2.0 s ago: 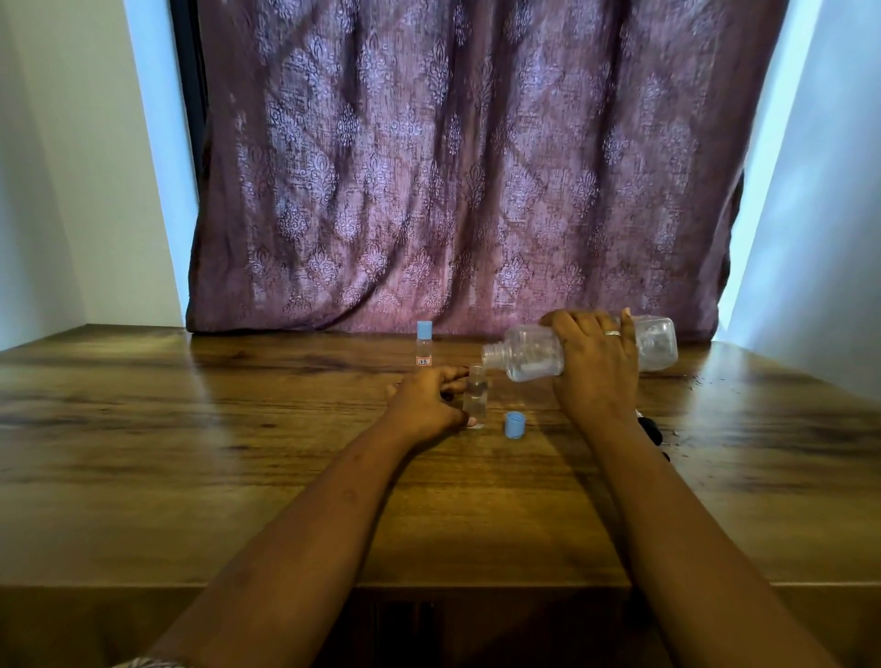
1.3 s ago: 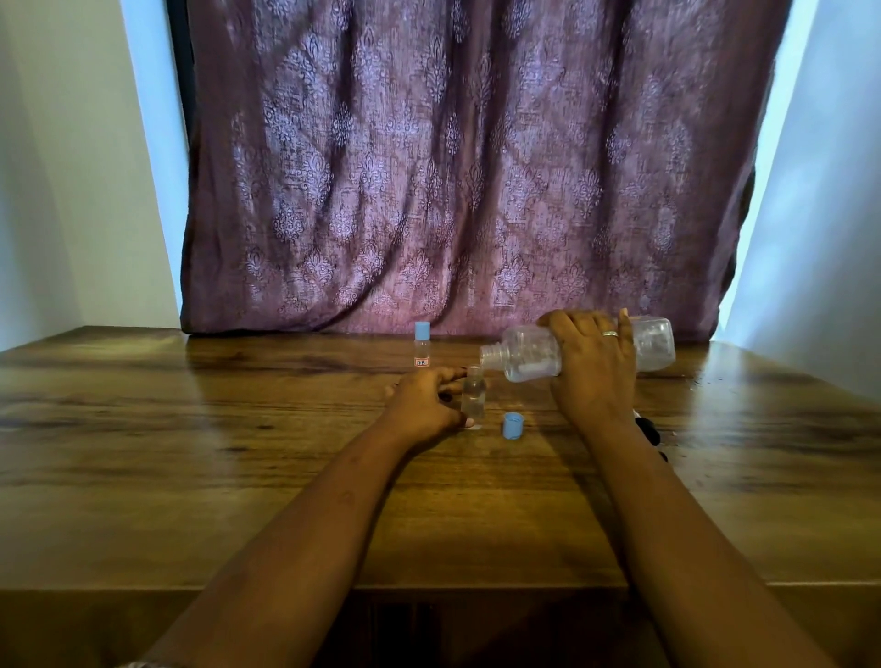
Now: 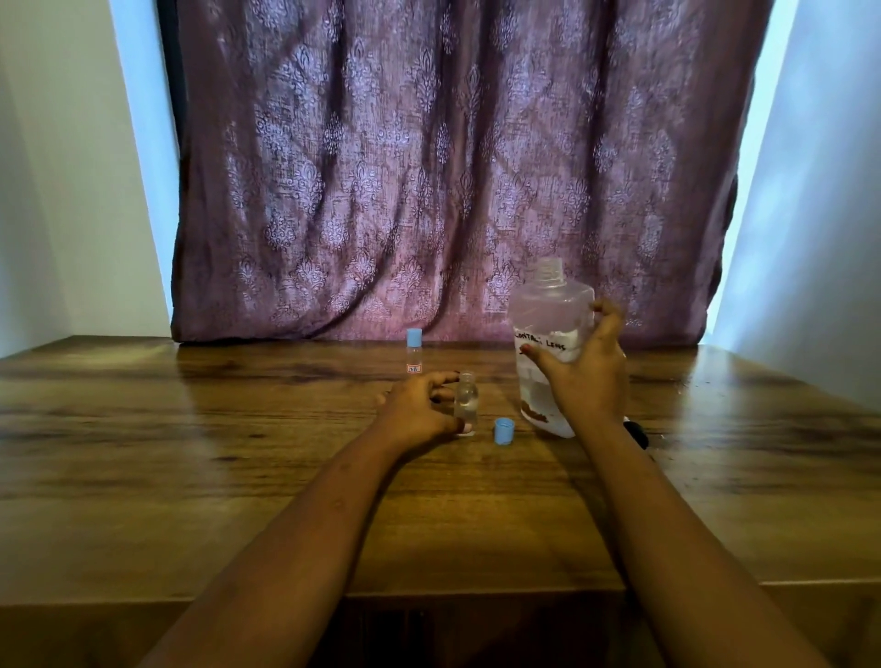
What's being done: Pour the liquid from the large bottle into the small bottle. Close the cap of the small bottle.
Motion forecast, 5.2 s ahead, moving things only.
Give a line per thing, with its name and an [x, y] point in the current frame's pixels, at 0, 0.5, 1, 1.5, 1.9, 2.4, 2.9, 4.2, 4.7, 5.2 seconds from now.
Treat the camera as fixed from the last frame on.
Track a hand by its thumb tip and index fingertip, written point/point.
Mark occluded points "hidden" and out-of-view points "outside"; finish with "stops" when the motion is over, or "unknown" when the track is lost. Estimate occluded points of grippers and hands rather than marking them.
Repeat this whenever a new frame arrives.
light blue cap: [504, 431] [504, 431] [504, 431] [498, 403] [493, 380] [487, 350] [465, 358] [466, 364] stops
left hand: [484, 432]/[474, 380] [490, 426]/[480, 374] [484, 420]/[477, 390] [472, 418]/[472, 390] [478, 416]/[468, 391] [478, 419]/[477, 387] [483, 420]/[485, 383] [479, 417]/[480, 392] stops
right hand: [524, 343]/[591, 304] [530, 340]/[617, 295] [514, 352]/[515, 335] [481, 405]/[494, 407] [493, 395]/[494, 396] [482, 354]/[476, 338] [466, 370]/[451, 356] [469, 373]/[453, 348] [457, 382]/[456, 341] [457, 390]/[458, 331]

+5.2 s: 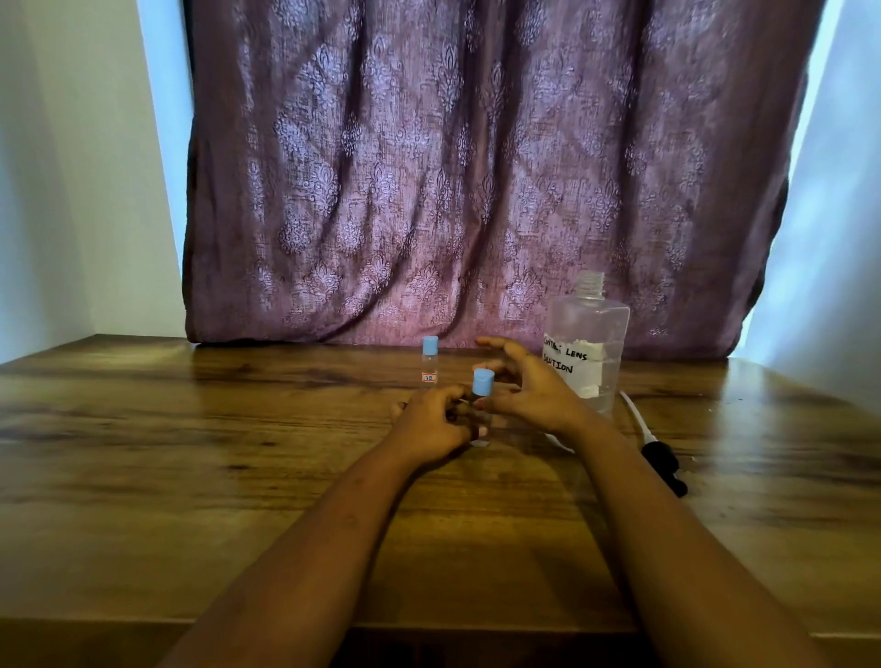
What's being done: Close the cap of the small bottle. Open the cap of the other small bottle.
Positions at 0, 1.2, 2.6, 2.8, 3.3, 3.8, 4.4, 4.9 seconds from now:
small clear bottle: [480, 416] [481, 417] [474, 404] [478, 369] [479, 371] hidden hidden hidden
light blue cap: [483, 381] [481, 382] [477, 371] [481, 339] stops
small clear bottle with printed mark: [429, 373] [429, 373] [429, 373] [429, 373] [429, 373] [425, 373] [470, 410] [467, 412]
light blue cap: [429, 346] [429, 346] [429, 346] [429, 346] [429, 346] [428, 344] [478, 373] [475, 374]
left hand: [493, 429]/[494, 405] [494, 430]/[489, 407] [481, 420]/[462, 385] [404, 383]/[402, 358] [401, 387]/[405, 367] [423, 387]/[414, 362] [474, 432]/[474, 406] [472, 432]/[478, 413]
right hand: [473, 403]/[476, 341] [476, 412]/[473, 346] [460, 399]/[462, 381] [470, 363]/[484, 338] [461, 359]/[490, 324] [434, 347]/[422, 329] [467, 386]/[474, 365] [467, 385]/[464, 365]

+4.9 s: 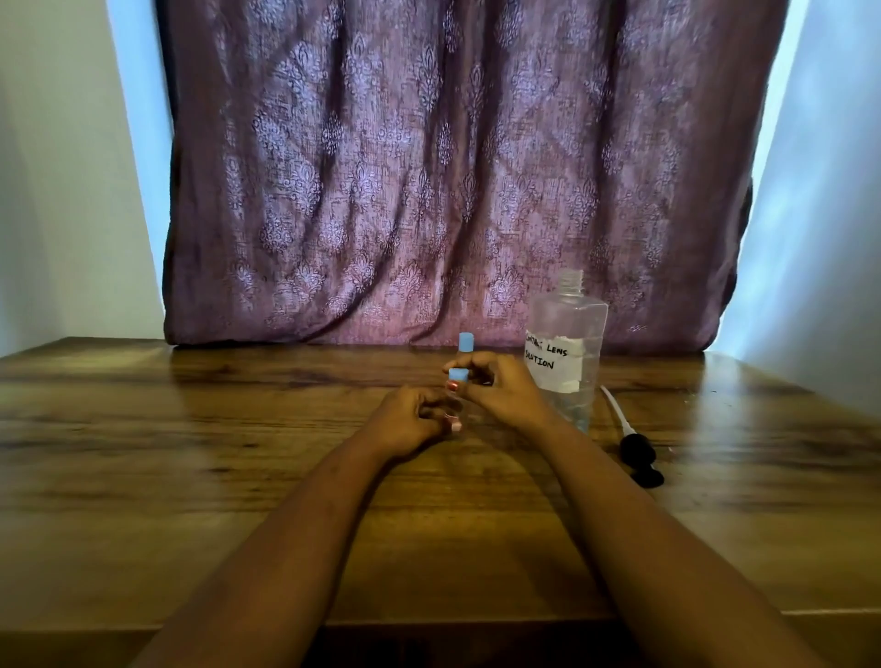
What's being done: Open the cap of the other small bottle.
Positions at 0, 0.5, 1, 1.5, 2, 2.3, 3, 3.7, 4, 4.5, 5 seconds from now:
light blue cap: [458, 373] [457, 374] [458, 372] [457, 372] [457, 374] [458, 372] [456, 372] [460, 371] [478, 350] [461, 400] [468, 409]
left hand: [456, 431]/[463, 412] [454, 428]/[458, 413] [459, 428]/[461, 411] [459, 426]/[461, 413] [459, 428]/[463, 415] [457, 427]/[461, 414] [459, 427]/[462, 414] [460, 427]/[464, 414] [460, 426]/[463, 404] [443, 424]/[443, 407] [447, 421]/[449, 402]
right hand: [451, 384]/[448, 364] [448, 384]/[444, 361] [449, 384]/[446, 354] [442, 382]/[445, 360] [438, 384]/[444, 365] [441, 380]/[443, 350] [447, 381]/[433, 361] [444, 381]/[439, 365] [465, 350]/[480, 341] [461, 385]/[462, 389] [476, 373]/[466, 362]

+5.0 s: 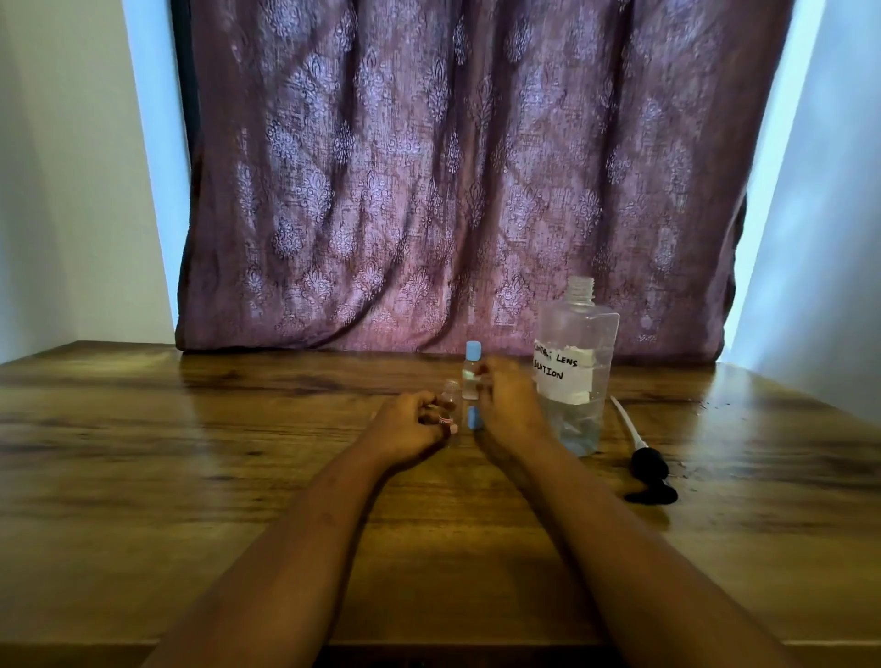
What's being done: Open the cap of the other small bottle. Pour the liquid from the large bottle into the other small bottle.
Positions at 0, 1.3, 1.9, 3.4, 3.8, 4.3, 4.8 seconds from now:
large clear bottle with handwritten label: [573, 370] [549, 375] [548, 375] [553, 367] stops
left hand: [454, 429]/[456, 409] [472, 402]/[469, 382] stops
right hand: [483, 380]/[473, 369] [525, 385]/[521, 333] [524, 392]/[510, 338] [532, 380]/[507, 337] [532, 375]/[506, 340] stops

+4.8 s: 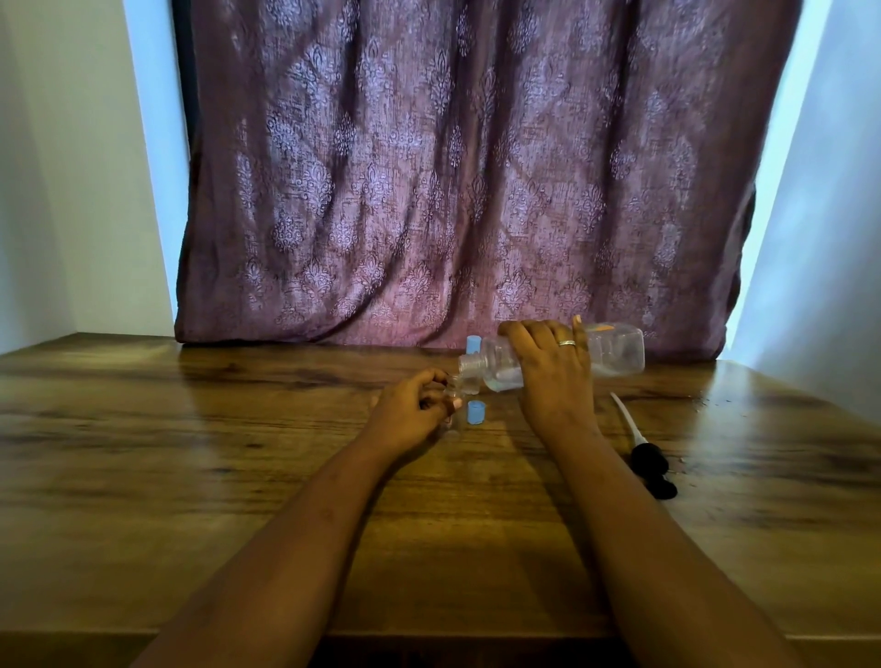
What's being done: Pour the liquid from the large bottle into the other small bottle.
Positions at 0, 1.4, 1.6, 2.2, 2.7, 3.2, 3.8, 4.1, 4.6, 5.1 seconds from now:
left hand: [468, 397]/[468, 377] [465, 399]/[467, 380] [464, 398]/[463, 383] [471, 396]/[466, 378] [467, 423]/[469, 381] [467, 426]/[468, 381] [468, 439]/[469, 382] stops

